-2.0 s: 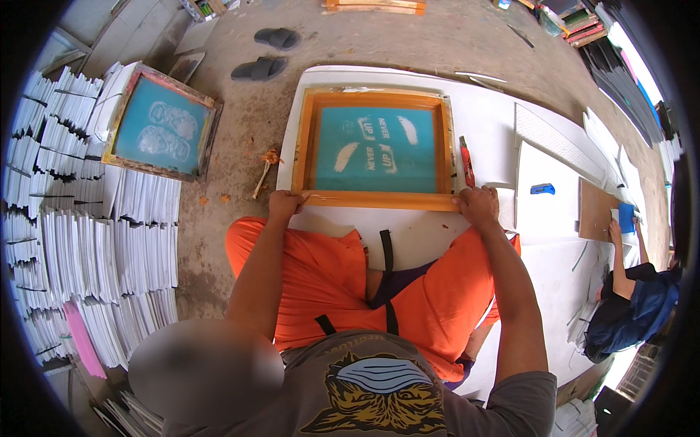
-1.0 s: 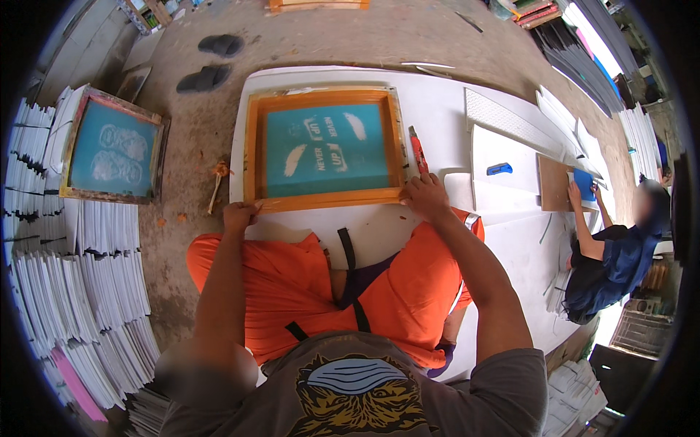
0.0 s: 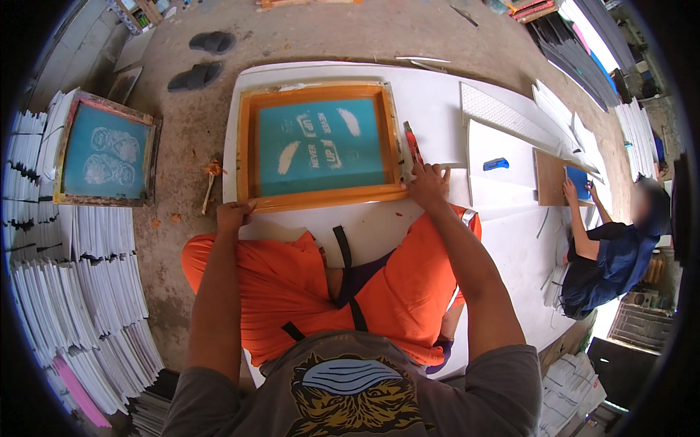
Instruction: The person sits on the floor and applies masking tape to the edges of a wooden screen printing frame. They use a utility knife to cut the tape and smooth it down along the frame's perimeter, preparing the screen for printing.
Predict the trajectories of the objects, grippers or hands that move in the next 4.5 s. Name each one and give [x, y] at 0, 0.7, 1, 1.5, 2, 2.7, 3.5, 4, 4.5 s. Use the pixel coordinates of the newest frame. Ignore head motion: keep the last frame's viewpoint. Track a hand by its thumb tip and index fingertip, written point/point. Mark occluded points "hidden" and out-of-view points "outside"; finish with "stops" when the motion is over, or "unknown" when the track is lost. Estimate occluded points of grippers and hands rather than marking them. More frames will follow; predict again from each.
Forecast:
red utility knife: [412, 145] [412, 145] [411, 138] [428, 132] [409, 201] [405, 200] [407, 202] [407, 209] [406, 217]
right hand: [403, 188]/[418, 166] [403, 197]/[416, 163] [415, 158]/[411, 145] [432, 148]/[433, 139] [414, 214]/[410, 194] [409, 213]/[408, 193] [413, 215]/[409, 195] [413, 224]/[409, 203] [413, 224]/[407, 209]

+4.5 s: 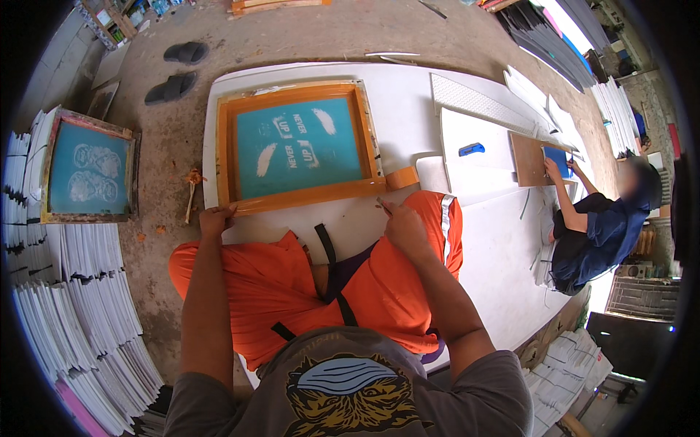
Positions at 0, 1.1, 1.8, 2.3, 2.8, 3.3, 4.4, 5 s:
red utility knife: [385, 208] [407, 144] stops
roll of brown tape: [402, 177] [399, 180] [408, 161] [422, 127] [423, 133] stops
strip of brown tape: [308, 196] [290, 187] [215, 169] [221, 157] [253, 184] [264, 202] [285, 159] [295, 162]
left hand: [234, 206]/[228, 210] [205, 176]/[204, 180] [195, 154]/[193, 153] [213, 144]/[209, 139] [235, 142]/[230, 130] [206, 164]/[200, 156] [170, 157]/[168, 154] [207, 174]/[205, 176]
right hand: [393, 214]/[385, 200] [393, 185]/[395, 178] [404, 161]/[403, 160] [416, 136]/[422, 130] [279, 149]/[253, 141] [290, 215]/[290, 206] [390, 170]/[389, 168] [389, 151]/[392, 146]

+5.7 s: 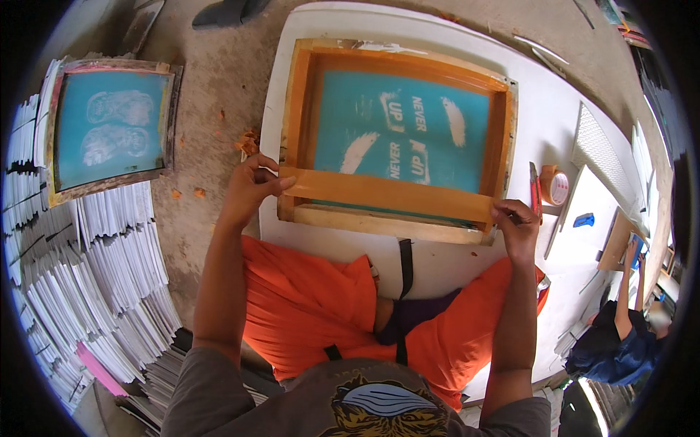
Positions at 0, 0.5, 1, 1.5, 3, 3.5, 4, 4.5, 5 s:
strip of brown tape: [388, 194] [391, 199] [391, 199] [389, 204] [388, 194] [341, 209] [296, 303] [320, 278] [385, 217]
left hand: [288, 179]/[275, 172] [281, 184]/[274, 180] [274, 191]/[272, 184] [281, 194]/[282, 187] [284, 201]/[288, 193] [295, 242]/[312, 231] [195, 410]/[198, 421] [138, 351]/[133, 358] [221, 212]/[221, 204]
right hand: [494, 211]/[495, 205] [494, 214]/[496, 208] [489, 214]/[491, 207] [487, 220]/[484, 212] [465, 202]/[470, 187] [331, 229]/[315, 191] [375, 265]/[380, 247] [444, 252]/[446, 245] [499, 226]/[500, 218]

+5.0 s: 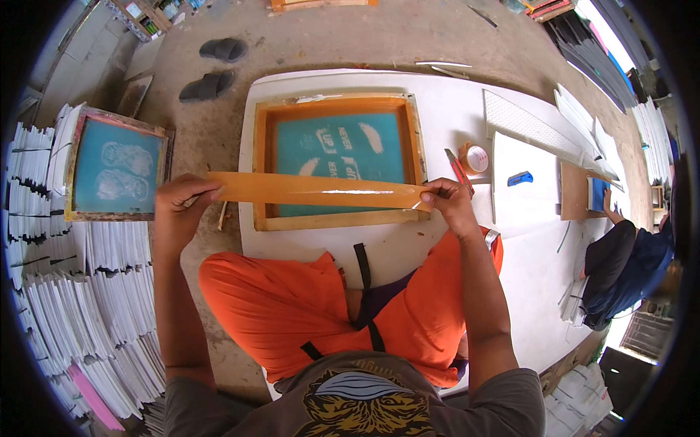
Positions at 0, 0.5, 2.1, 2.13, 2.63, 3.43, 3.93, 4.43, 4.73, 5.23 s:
strip of brown tape: [319, 191] [341, 198] [341, 208] [341, 208] [341, 209] stops
left hand: [216, 193]/[217, 184] [260, 203]/[259, 199] [265, 216]/[268, 211] [265, 215]/[267, 210] [263, 219]/[269, 214] [267, 217]/[271, 217] [268, 217]/[269, 219] [265, 219]/[271, 219] [265, 219]/[271, 220] [264, 222]/[266, 222]
right hand: [422, 195]/[422, 191] [422, 191]/[425, 187] [421, 204]/[417, 201] [421, 203]/[417, 201] [419, 204]/[414, 200] [418, 206]/[414, 206] [416, 205]/[413, 206] [416, 205]/[414, 207] stops

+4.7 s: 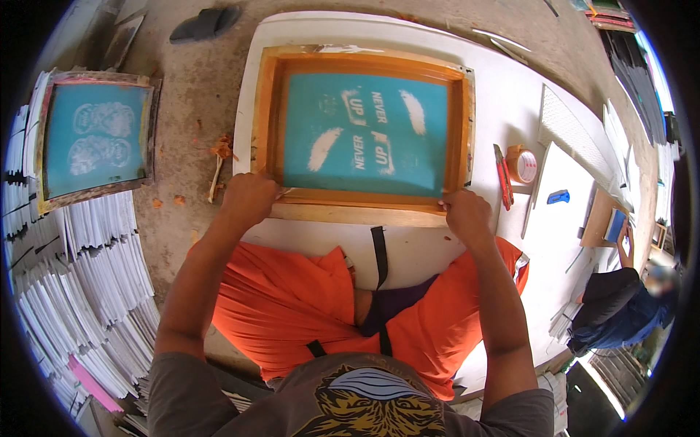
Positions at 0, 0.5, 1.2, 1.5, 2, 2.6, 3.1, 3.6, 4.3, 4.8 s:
left hand: [265, 196]/[272, 196] [263, 199]/[267, 198] [264, 200]/[269, 201] [265, 200]/[269, 201] [269, 200]/[272, 199] [265, 200]/[270, 200] [266, 201]/[269, 200] [266, 200]/[269, 201] [269, 195]/[272, 196] [285, 194]/[283, 185]

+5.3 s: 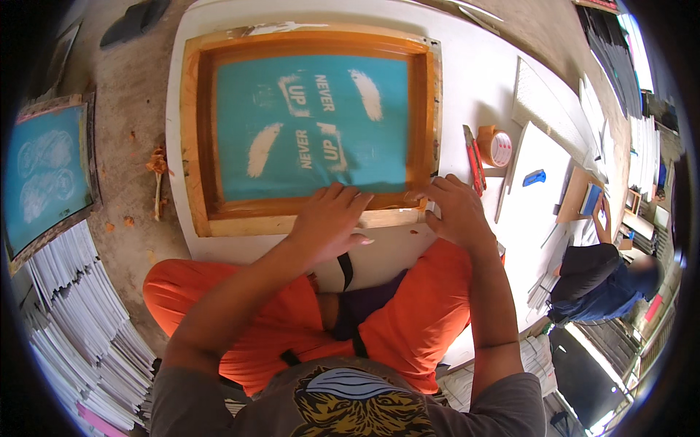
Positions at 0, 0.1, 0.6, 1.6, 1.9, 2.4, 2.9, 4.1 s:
left hand: [365, 242]/[365, 195] [380, 237]/[379, 193] [388, 232]/[387, 195] [389, 232]/[392, 197] [389, 233]/[391, 199] [394, 235]/[397, 201] [397, 233]/[399, 202] [413, 235]/[408, 203]
right hand: [432, 212]/[423, 195] [430, 215]/[422, 197] [416, 208]/[413, 201] [424, 202]/[422, 193] [430, 206]/[428, 195] [426, 206]/[424, 195] [416, 206]/[415, 201] [427, 185]/[428, 170]

